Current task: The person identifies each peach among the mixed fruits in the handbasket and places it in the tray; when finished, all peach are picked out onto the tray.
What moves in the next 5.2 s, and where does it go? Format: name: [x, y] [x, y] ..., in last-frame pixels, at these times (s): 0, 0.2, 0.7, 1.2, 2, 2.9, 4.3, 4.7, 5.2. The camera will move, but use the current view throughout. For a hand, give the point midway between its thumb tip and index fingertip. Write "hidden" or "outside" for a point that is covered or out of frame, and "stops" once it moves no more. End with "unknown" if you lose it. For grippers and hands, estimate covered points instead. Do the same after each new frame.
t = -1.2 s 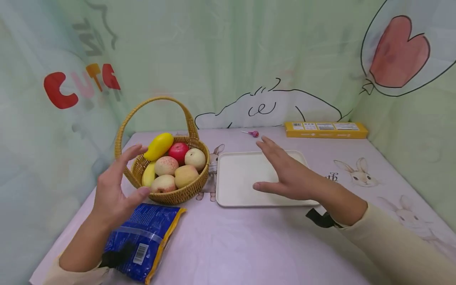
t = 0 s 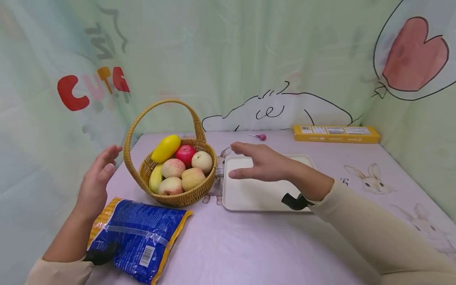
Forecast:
cream peach with pink blush: [202, 162] [202, 162] [202, 162] [202, 162] [202, 162] [200, 162] [207, 147] [218, 143] [232, 153]
left hand: [128, 154] [131, 153] [140, 155] [145, 161] stops
right hand: [241, 160] [236, 158] [224, 155] [216, 154] [208, 156] [210, 164] [217, 147] [230, 142] [243, 153]

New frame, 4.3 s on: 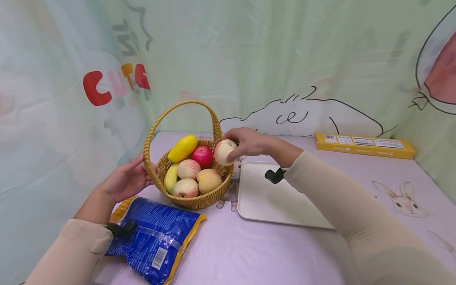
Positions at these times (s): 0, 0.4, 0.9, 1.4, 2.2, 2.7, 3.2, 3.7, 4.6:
cream peach with pink blush: [226, 152] [238, 148] [251, 159] [252, 165] [257, 166] stops
right hand: [236, 151] [249, 147] [261, 159] [261, 163] [260, 158] [258, 153] [248, 150] [238, 156] [221, 169]

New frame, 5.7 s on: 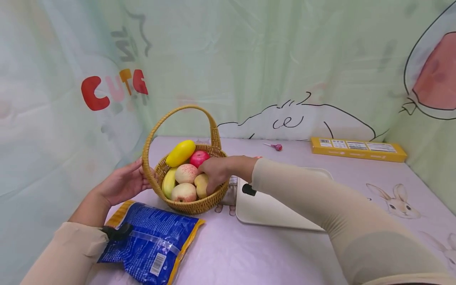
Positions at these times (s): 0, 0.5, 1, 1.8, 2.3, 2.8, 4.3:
yellowish peach: [204, 185] [205, 182] [208, 176] [230, 162] [245, 171] [250, 186] [250, 191]
right hand: [212, 185] [215, 183] [216, 177] [240, 164] [254, 172] [258, 188] [250, 170]

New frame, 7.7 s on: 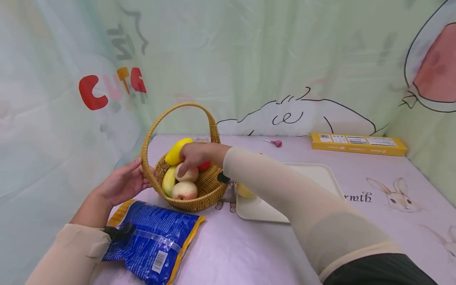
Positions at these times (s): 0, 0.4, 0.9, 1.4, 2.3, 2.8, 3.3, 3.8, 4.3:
pale peach with pink speckles: [187, 173] [187, 172] [186, 172] [187, 173] [188, 173] [187, 166] [188, 164] [194, 160] [203, 155]
right hand: [193, 171] [195, 173] [198, 173] [197, 168] [201, 172] [198, 165] [199, 162] [204, 158] [213, 153]

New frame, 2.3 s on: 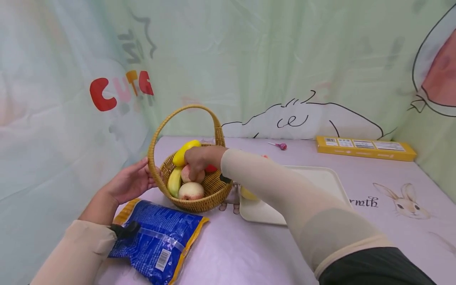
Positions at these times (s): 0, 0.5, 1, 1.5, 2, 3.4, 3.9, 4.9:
pale peach with pink speckles: [192, 173] [192, 167] [193, 165] [199, 162] [210, 157] [260, 158] [281, 158] [291, 171]
right hand: [205, 173] [203, 166] [204, 163] [209, 159] [218, 154] [267, 153] [288, 153] [298, 164]

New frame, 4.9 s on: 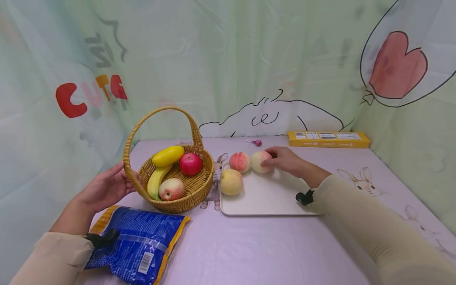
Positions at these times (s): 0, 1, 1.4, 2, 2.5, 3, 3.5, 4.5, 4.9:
right hand: [272, 158] [252, 144] [231, 149] [209, 161] [190, 170] [179, 176] [173, 178] [179, 186] [179, 179]

